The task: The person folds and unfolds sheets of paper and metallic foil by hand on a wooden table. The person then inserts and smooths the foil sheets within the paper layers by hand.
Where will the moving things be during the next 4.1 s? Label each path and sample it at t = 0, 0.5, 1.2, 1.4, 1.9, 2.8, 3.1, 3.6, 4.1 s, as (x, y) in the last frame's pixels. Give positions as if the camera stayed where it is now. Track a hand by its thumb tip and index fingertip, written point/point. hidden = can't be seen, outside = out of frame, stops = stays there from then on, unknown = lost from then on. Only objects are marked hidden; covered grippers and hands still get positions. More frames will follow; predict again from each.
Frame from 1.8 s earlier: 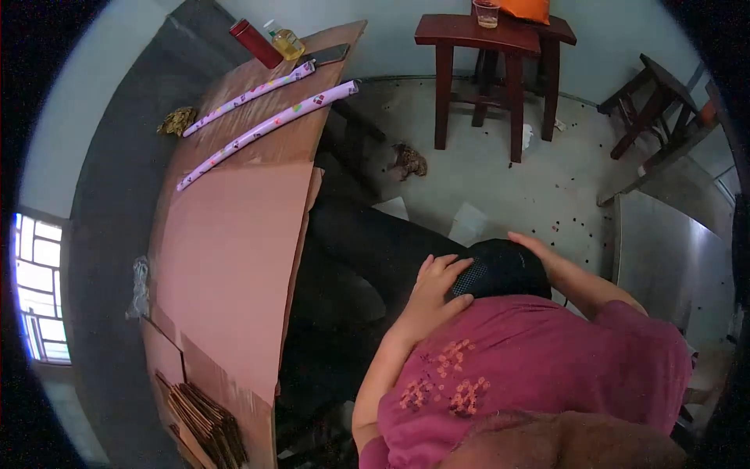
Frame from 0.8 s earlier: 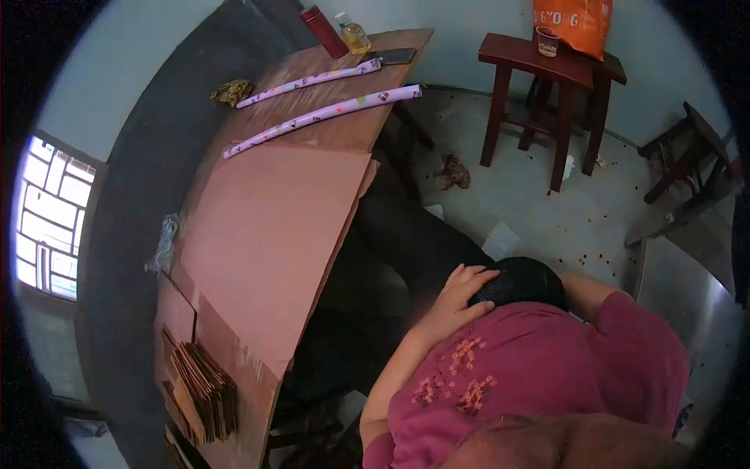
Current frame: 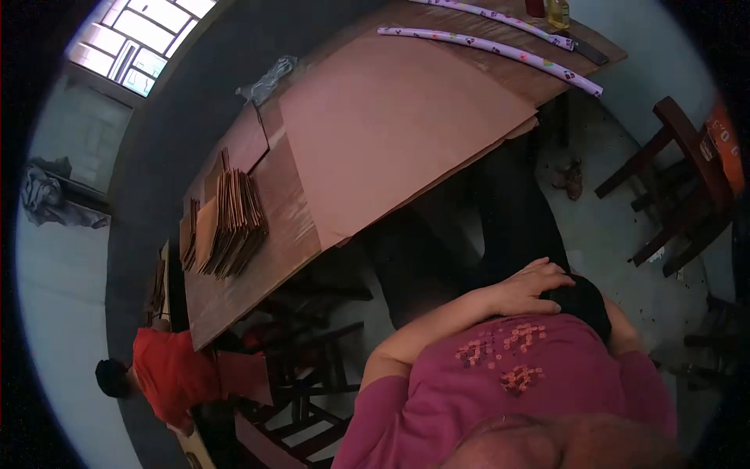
purple patterned tube: (497, 48) (497, 48) (497, 48) (497, 48) (497, 48) (497, 48) (461, 37) (448, 38) (495, 31)
pink-brown paper sheets with gold foil backing: (393, 129) (393, 129) (393, 129) (398, 122) (397, 119) (400, 115) (392, 119) (397, 123) (401, 110)
left hand: (556, 311)/(572, 283) (551, 314)/(568, 286) (429, 177)/(407, 142) (424, 183)/(409, 149) (412, 164)/(397, 138) (410, 176)/(399, 144) (400, 167)/(391, 132) stops
right hand: (572, 257)/(559, 263) (564, 258)/(555, 264) (555, 274)/(556, 274) (559, 289)/(562, 288) (559, 298)/(561, 298) (569, 72)/(570, 62) (549, 71)/(553, 62) (519, 66)/(528, 62) (535, 59)/(542, 51)

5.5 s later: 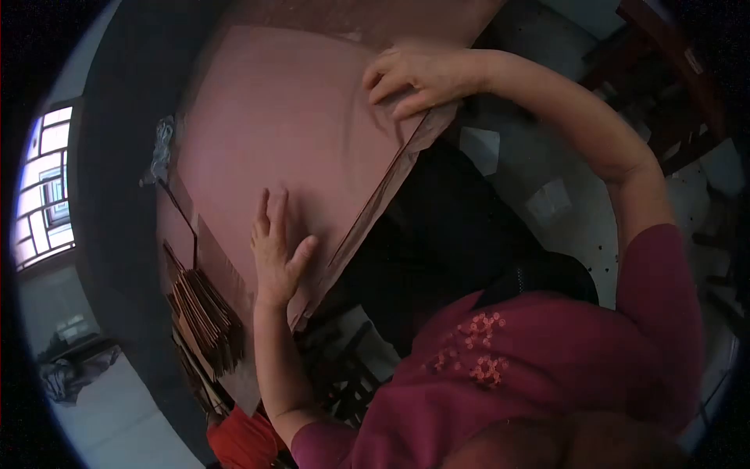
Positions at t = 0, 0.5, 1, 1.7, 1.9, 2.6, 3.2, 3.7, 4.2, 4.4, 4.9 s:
pink-brown paper sheets with gold foil backing: (299, 141) (282, 150) (277, 152) (276, 154) (274, 155) (271, 152) (254, 151) (249, 157) (245, 160) (249, 153) (244, 161)
left hand: (318, 237)/(284, 193) (339, 241)/(314, 208) (317, 224)/(310, 208) (327, 231)/(312, 208) (324, 228)/(313, 207) (299, 218)/(299, 207) (273, 213)/(285, 214) (239, 216)/(284, 206) (291, 224)/(286, 207) (270, 220)/(269, 195) (255, 216)/(258, 201)
right hand: (396, 111)/(377, 98) (394, 105)/(376, 95) (395, 116)/(377, 105) (392, 117)/(375, 104) (392, 118)/(376, 105) (374, 140)/(356, 125) (347, 116)/(335, 97) (338, 103)/(326, 85) (329, 98)/(319, 79) (328, 93)/(319, 74) (377, 162)/(362, 147)

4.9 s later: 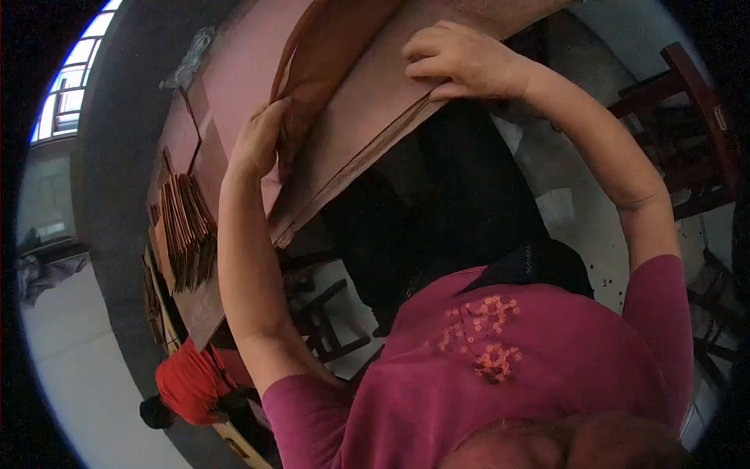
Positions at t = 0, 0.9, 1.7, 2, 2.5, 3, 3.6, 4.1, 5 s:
pink-brown paper sheets with gold foil backing: (293, 47) (302, 51) (305, 51) (301, 48) (303, 47) (324, 43) (333, 49) (341, 47) (330, 66)
left hand: (277, 110)/(284, 101) (286, 102)/(296, 102) (287, 101)/(298, 100) (285, 106)/(293, 105) (312, 107)/(310, 70) (354, 137)/(361, 91) (352, 139)/(355, 99) (354, 139)/(350, 101) (323, 167)/(321, 143)
right hand: (424, 78)/(414, 60) (420, 73)/(419, 57) (419, 71)/(423, 57) (413, 64)/(423, 56) (422, 23)/(421, 3) (444, 4)/outside (470, 3)/outside (474, 20)/(470, 10) (471, 20)/(460, 9)

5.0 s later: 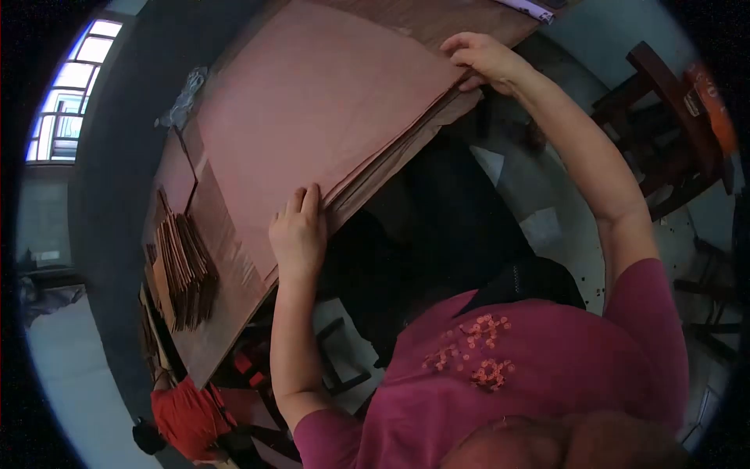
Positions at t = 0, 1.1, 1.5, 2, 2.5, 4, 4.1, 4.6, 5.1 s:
purple patterned tube: (521, 6) (521, 6) (521, 6) (521, 6) (521, 6) (521, 6) (521, 6) outside (306, 94)
pink-brown paper sheets with gold foil backing: (322, 111) (297, 127) (295, 142) (289, 153) (291, 152) (296, 110) (297, 108) (303, 116) (305, 141)
left hand: (320, 208)/(316, 185) (319, 212)/(317, 185) (314, 224)/(311, 214) (293, 253)/(289, 250) (284, 261)/(279, 255) (316, 195)/(318, 179) (319, 203)/(324, 183) (328, 233)/(327, 203) (353, 271)/(355, 227)
right hand: (448, 58)/(438, 48) (452, 61)/(451, 53) (455, 56)/(455, 48) (457, 55)/(457, 48) (455, 58)/(456, 50) (456, 51)/(464, 54) (463, 31)/(474, 39) outside (382, 46)/(371, 42)

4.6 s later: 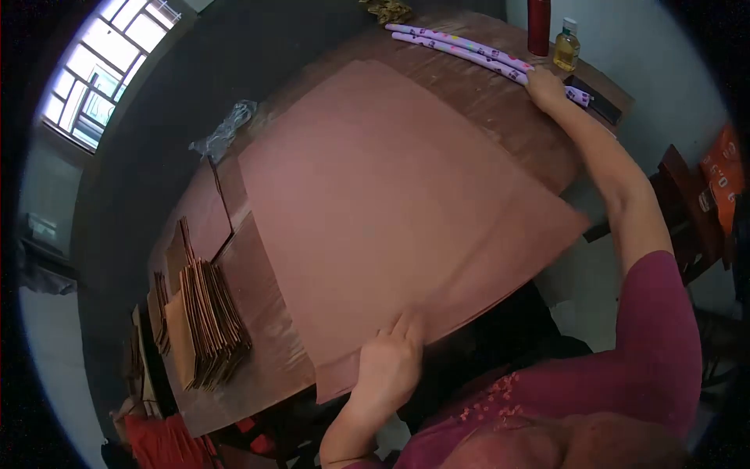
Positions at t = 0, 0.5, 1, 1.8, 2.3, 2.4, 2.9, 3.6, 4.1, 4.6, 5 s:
purple patterned tube: (492, 64) (394, 188) (390, 238) stops
pink-brown paper sheets with gold foil backing: (396, 217) (400, 249) (391, 256) (379, 259) (365, 264) (365, 265) (365, 262) (361, 269) (366, 271) (366, 263) (358, 268)
left hand: (412, 345)/(413, 316) (440, 385)/(446, 346) (447, 387)/(455, 349) (463, 401)/(473, 359) (462, 393)/(472, 358) (465, 393)/(476, 357) (463, 391)/(474, 354) (442, 398)/(454, 361) (440, 396)/(455, 361) (444, 390)/(460, 352) (449, 393)/(460, 356)
right hand: (529, 83)/(531, 78) (482, 159)/(470, 150) (410, 124)/(403, 115) unknown

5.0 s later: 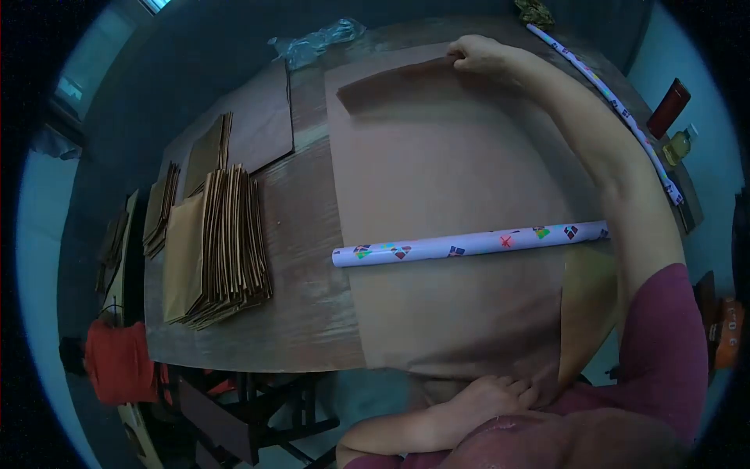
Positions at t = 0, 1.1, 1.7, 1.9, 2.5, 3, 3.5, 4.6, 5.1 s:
pink-brown paper sheets with gold foil backing: (475, 258) (477, 269) (487, 270) (487, 270) (481, 277) (482, 274) (486, 284) (518, 274) (504, 264)
left hand: (513, 420)/(533, 385) (515, 423)/(526, 399) (513, 417)/(526, 394) (512, 415)/(527, 393) (511, 413)/(525, 394) (508, 409)/(527, 385) (509, 408)/(529, 381) (520, 402)/(533, 384) (516, 399)/(532, 379)
right hand: (461, 66)/(454, 60) (465, 32)/(468, 29) (476, 50)/(472, 36) (490, 55)/(476, 48) (485, 132)/(474, 126) (503, 255)/(488, 246) (538, 156)/(535, 151) (520, 117)/(515, 110) (505, 101)/(508, 103)

